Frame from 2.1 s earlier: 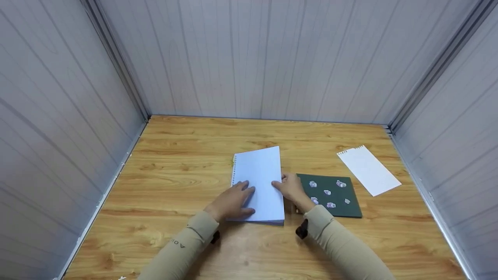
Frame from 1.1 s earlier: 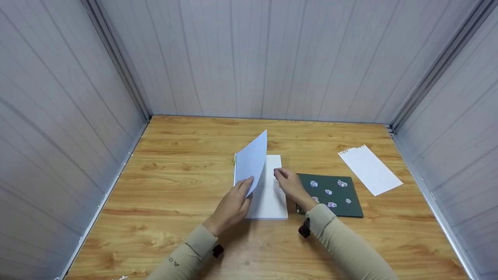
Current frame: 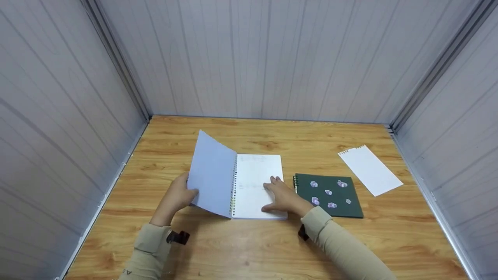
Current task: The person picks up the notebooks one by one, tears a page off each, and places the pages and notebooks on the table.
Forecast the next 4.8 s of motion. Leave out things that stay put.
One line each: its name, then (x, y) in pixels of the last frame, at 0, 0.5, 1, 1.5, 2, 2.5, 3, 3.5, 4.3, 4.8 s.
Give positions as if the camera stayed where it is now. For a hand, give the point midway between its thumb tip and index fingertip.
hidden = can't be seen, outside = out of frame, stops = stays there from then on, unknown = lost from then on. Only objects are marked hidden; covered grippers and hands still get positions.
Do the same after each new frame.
left hand: (191, 182) (179, 199) (195, 179) (221, 171) (223, 173) (223, 174) (223, 174) (223, 172) stops
right hand: (260, 196) (260, 198) (260, 190) (266, 173) (264, 170) (264, 170) (262, 170) (270, 163) (272, 173) (271, 182)

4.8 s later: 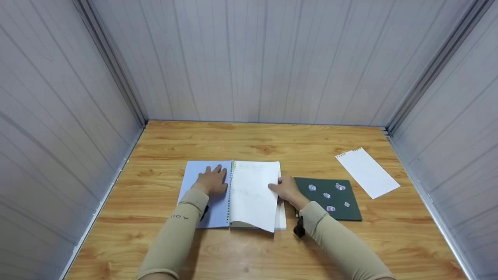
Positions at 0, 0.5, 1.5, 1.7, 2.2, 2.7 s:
large white notebook page: (254, 194) (254, 194) (256, 198) (256, 198) (258, 198) (264, 202)
right hand: (270, 186) (268, 188) (270, 188) (269, 194) (273, 204) (281, 205)

